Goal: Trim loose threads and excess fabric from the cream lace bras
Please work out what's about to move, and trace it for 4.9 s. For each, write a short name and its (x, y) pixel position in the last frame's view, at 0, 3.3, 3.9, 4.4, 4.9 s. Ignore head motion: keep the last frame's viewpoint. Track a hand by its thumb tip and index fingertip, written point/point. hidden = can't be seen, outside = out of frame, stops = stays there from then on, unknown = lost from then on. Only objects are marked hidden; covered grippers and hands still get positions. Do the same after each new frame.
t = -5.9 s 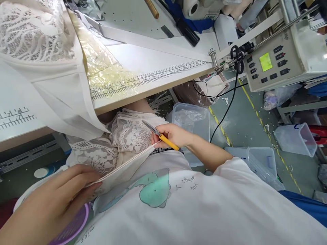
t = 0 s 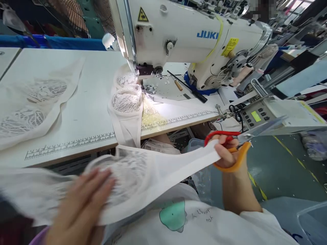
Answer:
scissors with yellow and red handles: (243, 140) (113, 201) (114, 171) (112, 163) (109, 167)
cream lace bra: (126, 99) outside (132, 190) (135, 185) (133, 188)
left hand: (114, 206)/(126, 182) (63, 227)/(63, 236) (126, 183)/(131, 179) (128, 178)/(126, 176) (129, 178)/(126, 172)
right hand: (214, 146)/(217, 146) (131, 197)/(130, 194) (131, 175)/(135, 167) (131, 168)/(134, 162) (127, 171)/(131, 164)

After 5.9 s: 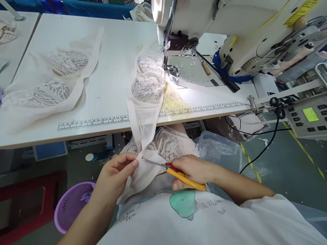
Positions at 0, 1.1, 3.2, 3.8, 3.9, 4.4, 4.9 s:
scissors with yellow and red handles: (169, 168) (173, 154) (186, 166) (207, 141) (205, 140) (200, 135) (196, 152)
cream lace bra: (143, 174) (160, 175) (158, 168) (187, 161) (189, 160) (181, 163) (173, 161)
left hand: (140, 162)/(139, 163) (161, 164)/(160, 157) (141, 156)/(136, 148) (182, 150)/(184, 124) (184, 150)/(187, 124) (187, 146)/(186, 156) (180, 143)/(175, 153)
right hand: (169, 190)/(180, 176) (166, 168)/(169, 159) (187, 171)/(190, 168) (191, 152)/(196, 147) (189, 153)/(196, 146) (194, 157)/(193, 143) (198, 175)/(201, 158)

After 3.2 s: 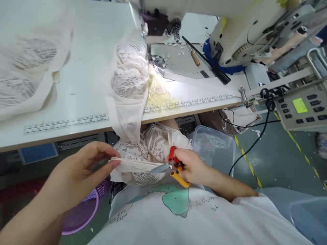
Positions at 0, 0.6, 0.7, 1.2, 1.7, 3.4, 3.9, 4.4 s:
scissors with yellow and red handles: (172, 166) (191, 141) (189, 139) (184, 134) (182, 151) (231, 157) (185, 140) (150, 129)
cream lace bra: (141, 171) (169, 163) (170, 163) (163, 165) (156, 163) (136, 200) hidden hidden
cream lace bra: (129, 76) (129, 76) (129, 76) (129, 76) (129, 76) (129, 76) (124, 80) (122, 103)
left hand: (120, 160)/(115, 151) (164, 151)/(162, 124) (166, 151)/(165, 124) (169, 147)/(170, 157) (163, 144)/(159, 153) unknown
right hand: (173, 171)/(176, 169) (174, 153)/(181, 146) (171, 155)/(180, 146) (175, 159)/(178, 142) (182, 176)/(189, 157) (201, 172)/(211, 167) (176, 145)/(187, 145) (128, 141)/(142, 136)

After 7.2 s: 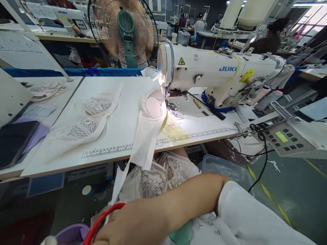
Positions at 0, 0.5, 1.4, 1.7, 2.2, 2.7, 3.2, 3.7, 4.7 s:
scissors with yellow and red handles: (95, 230) (132, 187) (146, 168) (143, 167) (140, 172) (168, 192) (161, 192) (172, 180) (204, 161)
cream lace bra: (126, 202) (134, 208) (172, 183) (175, 182) (173, 184) (151, 191) (151, 196) (159, 188) (173, 181)
right hand: outside (146, 191)/(146, 186) (158, 175)/(163, 168) (159, 174)/(162, 167) (154, 176)/(159, 170) (171, 215)/(179, 199) (161, 216)/(171, 201) (164, 198)/(173, 186) (195, 166)/(195, 159)

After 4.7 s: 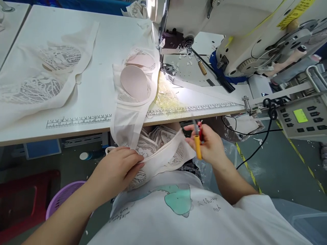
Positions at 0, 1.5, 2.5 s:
scissors with yellow and red handles: (197, 138) (193, 139) (180, 152)
cream lace bra: (156, 162) (170, 162) (161, 163)
left hand: (144, 164)/(144, 166) (171, 147)/(172, 144) (166, 144)/(161, 155)
right hand: (185, 143)/(187, 136) (171, 151)/(183, 144) (179, 170)/(187, 159)

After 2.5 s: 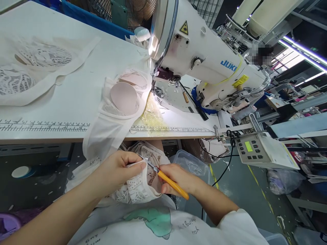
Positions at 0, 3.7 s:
scissors with yellow and red handles: (160, 173) (131, 153)
cream lace bra: (124, 97) (60, 175)
right hand: (156, 194)/(166, 182) (105, 179)/(128, 162)

